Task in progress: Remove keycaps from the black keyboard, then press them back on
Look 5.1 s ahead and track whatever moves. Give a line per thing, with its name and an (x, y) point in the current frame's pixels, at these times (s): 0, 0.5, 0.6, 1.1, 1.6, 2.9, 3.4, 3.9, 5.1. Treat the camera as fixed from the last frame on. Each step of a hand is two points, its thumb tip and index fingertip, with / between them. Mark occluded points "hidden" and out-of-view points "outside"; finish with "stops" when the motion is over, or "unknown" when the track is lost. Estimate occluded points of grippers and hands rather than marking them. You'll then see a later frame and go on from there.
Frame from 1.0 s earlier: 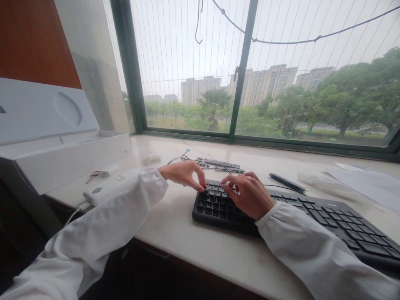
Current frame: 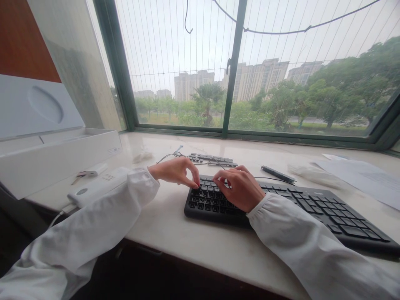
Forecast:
left hand: (199, 189)/(199, 187) (200, 188)/(202, 184) (200, 189)/(202, 186) (199, 189)/(201, 185) (197, 192)/(204, 187) (198, 191)/(203, 186) (196, 189)/(197, 180) (200, 188)/(188, 172) (201, 189)/(189, 172)
right hand: (216, 180)/(216, 184) (216, 180)/(216, 184) (216, 180)/(216, 184) (216, 181)/(216, 184) (216, 181)/(216, 184) (215, 182)/(216, 186) (206, 194)/(197, 189) (205, 193)/(200, 193) (205, 191)/(202, 194)

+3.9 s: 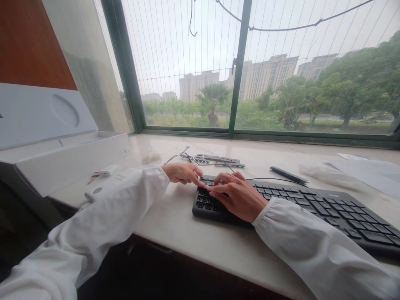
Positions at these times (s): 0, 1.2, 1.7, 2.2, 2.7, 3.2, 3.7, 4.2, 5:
wide black keycap: hidden hidden hidden hidden hidden hidden hidden (204, 151) (205, 187)
left hand: (207, 188)/(195, 173) (207, 189)/(195, 173) (206, 175)/(192, 164) (202, 168)/(188, 160) (194, 159)/(188, 158) (199, 152)/(198, 153) (199, 154)/(199, 154) (205, 153)/(201, 153) (205, 189)/(201, 182)
right hand: (212, 193)/(206, 193) (212, 191)/(208, 195) (210, 193)/(205, 188) (211, 190)/(207, 189) (237, 161)/(233, 163) (246, 163)/(248, 170) (246, 163)/(248, 171) (243, 165)/(246, 173) (209, 193)/(209, 189)

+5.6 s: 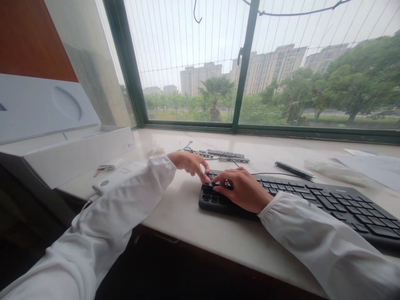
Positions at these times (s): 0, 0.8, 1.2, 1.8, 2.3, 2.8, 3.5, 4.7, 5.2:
left hand: (209, 184)/(207, 175) (210, 185)/(206, 176) (210, 186)/(206, 175) (209, 190)/(201, 172) (207, 189)/(198, 169) stops
right hand: (214, 188)/(213, 184) (214, 188)/(213, 187) (214, 187)/(212, 186) (216, 190)/(219, 194) (214, 188)/(211, 185) stops

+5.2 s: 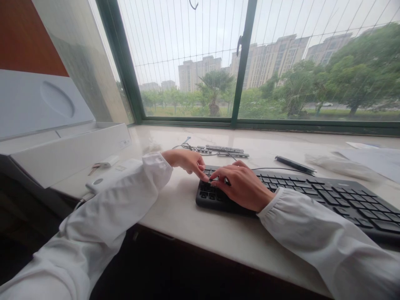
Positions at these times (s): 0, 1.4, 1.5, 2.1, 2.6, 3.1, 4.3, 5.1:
right hand: (213, 182)/(210, 180) (214, 183)/(211, 182) (214, 181)/(210, 180) (213, 181)/(211, 179) (213, 182)/(211, 181) (212, 183)/(211, 182) (214, 187)/(217, 191) (217, 181)/(216, 183)

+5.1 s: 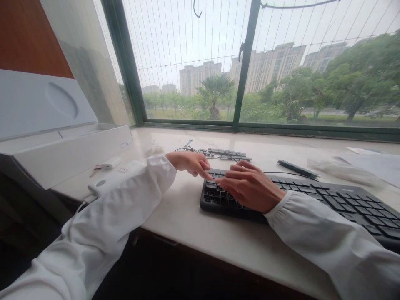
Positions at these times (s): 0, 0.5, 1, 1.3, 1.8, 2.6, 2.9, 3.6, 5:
small black keycap: hidden hidden hidden hidden hidden hidden (209, 143) (222, 179) (223, 186)
left hand: (213, 182)/(199, 162) (212, 172)/(196, 156) (211, 168)/(195, 154) (204, 154)/(189, 148) (196, 151)/(192, 154) (208, 147)/(210, 146) (210, 144)/(209, 145) (220, 183)/(221, 179) (221, 188)/(220, 185)
right hand: (221, 184)/(220, 186) (219, 189)/(214, 188) (219, 188)/(212, 186) (220, 187)/(212, 185) (228, 176)/(221, 175) (243, 164)/(243, 171) (242, 163)/(242, 170) (234, 176)/(235, 181) (229, 186)/(225, 187)

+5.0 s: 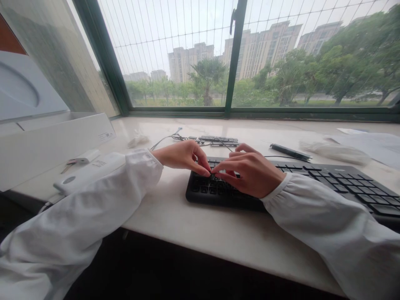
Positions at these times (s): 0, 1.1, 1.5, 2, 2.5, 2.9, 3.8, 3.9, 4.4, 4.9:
left hand: (209, 176)/(209, 173) (208, 177)/(208, 174) (209, 177)/(208, 173) (209, 177)/(207, 173) (211, 174)/(207, 170) (212, 177)/(197, 163) (204, 150)/(189, 144) (204, 149)/(188, 143) (191, 146)/(183, 145) (196, 139)/(193, 138)
right hand: (218, 175)/(214, 175) (215, 175)/(213, 178) (215, 174)/(217, 178) (216, 179)/(213, 180) (216, 179)/(215, 184) (216, 180)/(221, 186) (217, 177)/(213, 179) (216, 178)/(216, 183) (215, 178)/(223, 184) (212, 180)/(220, 184)

